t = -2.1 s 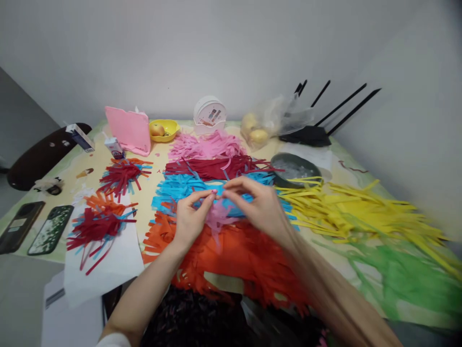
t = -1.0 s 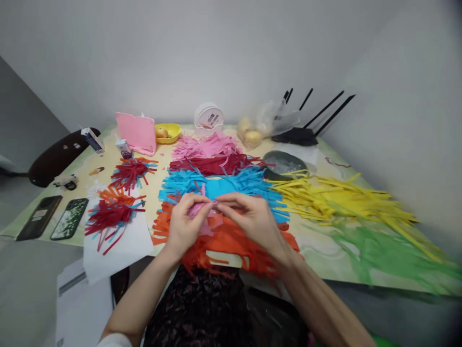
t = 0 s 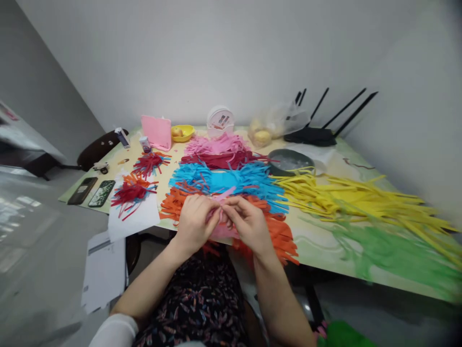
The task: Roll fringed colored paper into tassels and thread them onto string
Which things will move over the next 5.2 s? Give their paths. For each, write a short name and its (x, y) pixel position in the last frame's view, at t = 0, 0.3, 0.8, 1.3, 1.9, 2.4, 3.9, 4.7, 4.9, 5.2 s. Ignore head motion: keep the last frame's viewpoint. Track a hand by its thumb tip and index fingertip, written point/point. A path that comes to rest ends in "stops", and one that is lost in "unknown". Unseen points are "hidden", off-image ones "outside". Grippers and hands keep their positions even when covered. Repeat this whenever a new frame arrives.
pink fringed paper tassel: (222, 222) (196, 248) (192, 240) (182, 215) (133, 183) (145, 160) (148, 165) stops
pink fringed paper sheet: hidden hidden hidden hidden hidden hidden (221, 142) (218, 127) (204, 117) (171, 101)
left hand: (220, 209)/(220, 211) (200, 221)/(198, 222) (199, 217)/(197, 213) (189, 199)/(188, 200) (127, 165)/(128, 165) (164, 164)/(164, 164) (214, 150)/(213, 150) (204, 120)/(204, 119) (183, 105)/(183, 104) (158, 104)/(158, 106)
right hand: (222, 207)/(222, 211) (201, 219)/(202, 219) (197, 216)/(200, 215) (205, 186)/(210, 194) (186, 188)/(186, 190) (234, 148)/(235, 151) (224, 149)/(227, 148) (214, 150)/(216, 146) (215, 147)/(217, 143) (217, 139)/(217, 138)

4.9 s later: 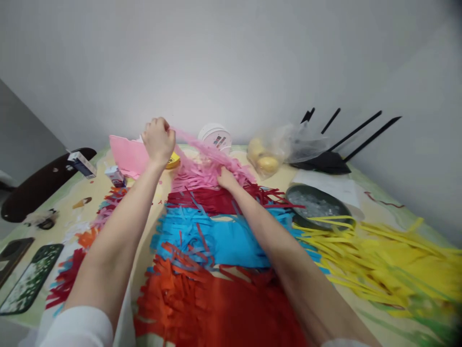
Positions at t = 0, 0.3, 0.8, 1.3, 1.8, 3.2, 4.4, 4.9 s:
pink fringed paper sheet: (199, 146) (145, 131) (207, 305) (220, 342) outside outside (219, 341) (219, 338)
left hand: (166, 129)/(167, 128) (122, 136)/(122, 139) (176, 306)/(193, 289) (178, 320)/(199, 316) (196, 339)/(196, 322) (211, 346)/(191, 338) (196, 332)/(191, 322) (180, 330)/(182, 346)
right hand: (211, 178)/(212, 172) (218, 177)/(216, 173) (239, 313)/(208, 294) outside outside (246, 345)/outside (252, 344)/(248, 340) outside

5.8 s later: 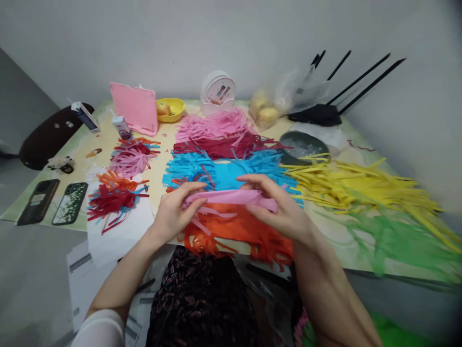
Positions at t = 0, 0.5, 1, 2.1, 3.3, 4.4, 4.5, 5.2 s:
pink fringed paper sheet: (224, 198) (220, 198) (217, 196) (217, 199) (211, 199) (208, 189) (209, 187) (204, 200)
left hand: (205, 200)/(206, 190) (206, 198)/(200, 201) (198, 196)/(200, 200) (206, 200)/(208, 198) (203, 202)/(213, 201) (198, 170)/(200, 174) (203, 171)/(204, 174) (205, 183)/(206, 184)
right hand: (245, 201)/(240, 180) (233, 197)/(236, 203) (241, 198)/(233, 202) (233, 199)/(229, 197) (212, 206)/(214, 215) (282, 147)/(286, 144) (281, 150)/(286, 147) (291, 153)/(295, 150)

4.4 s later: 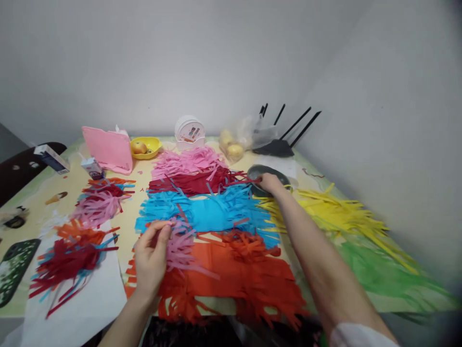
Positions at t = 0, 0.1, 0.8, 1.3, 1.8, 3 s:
pink fringed paper sheet: (180, 247) (181, 243) (159, 290) (171, 300) (168, 300) (158, 333)
left hand: (168, 225)/(172, 227) (174, 226)/(176, 226) (175, 241)/(178, 241) (174, 246)/(175, 245) (195, 255)/(197, 256) (186, 272)/(187, 272)
right hand: (253, 182)/(256, 179) (253, 184)/(257, 181) (262, 187)/(264, 184) (262, 178)/(262, 178) (197, 260)/(193, 260) (187, 269)/(189, 265)

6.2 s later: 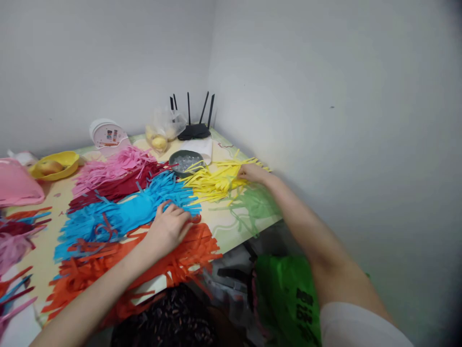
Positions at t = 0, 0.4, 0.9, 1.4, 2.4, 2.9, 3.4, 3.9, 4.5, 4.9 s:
yellow fringed paper sheet: (228, 176) (228, 177) (225, 176) (229, 177) (57, 231) (47, 292) (20, 314) (30, 311) (64, 299) (57, 298)
left hand: (190, 224)/(190, 224) (194, 222)/(194, 222) (213, 184)/(211, 179) (223, 173)/(224, 172) (56, 254)/(60, 244) (42, 305)/(64, 276) (27, 323)/(45, 316) (53, 301)/(55, 305) (72, 294)/(55, 314) (67, 293)/(63, 308)

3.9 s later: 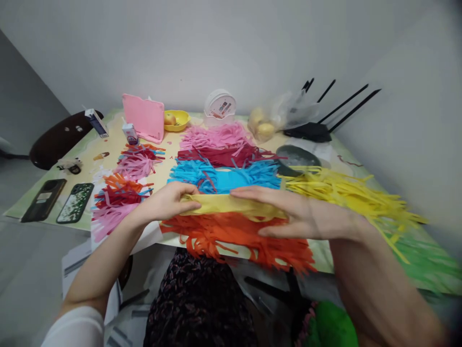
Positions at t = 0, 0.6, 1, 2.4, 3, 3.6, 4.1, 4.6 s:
yellow fringed paper sheet: (218, 203) (222, 209) (224, 204) (228, 200) (225, 196) (226, 197) (224, 201) (224, 202)
left hand: (204, 206)/(197, 209) (208, 209)/(192, 215) (211, 207)/(198, 215) (213, 205)/(205, 207) (206, 200)/(203, 204) (212, 202)/(209, 201) (209, 208)/(213, 210) (209, 208)/(217, 212)
right hand: (247, 224)/(226, 199) (231, 211)/(239, 216) (233, 208)/(243, 212) (237, 204)/(236, 201) (241, 202)/(233, 206) (236, 202)/(236, 203) (239, 208)/(230, 211) (227, 211)/(219, 213)

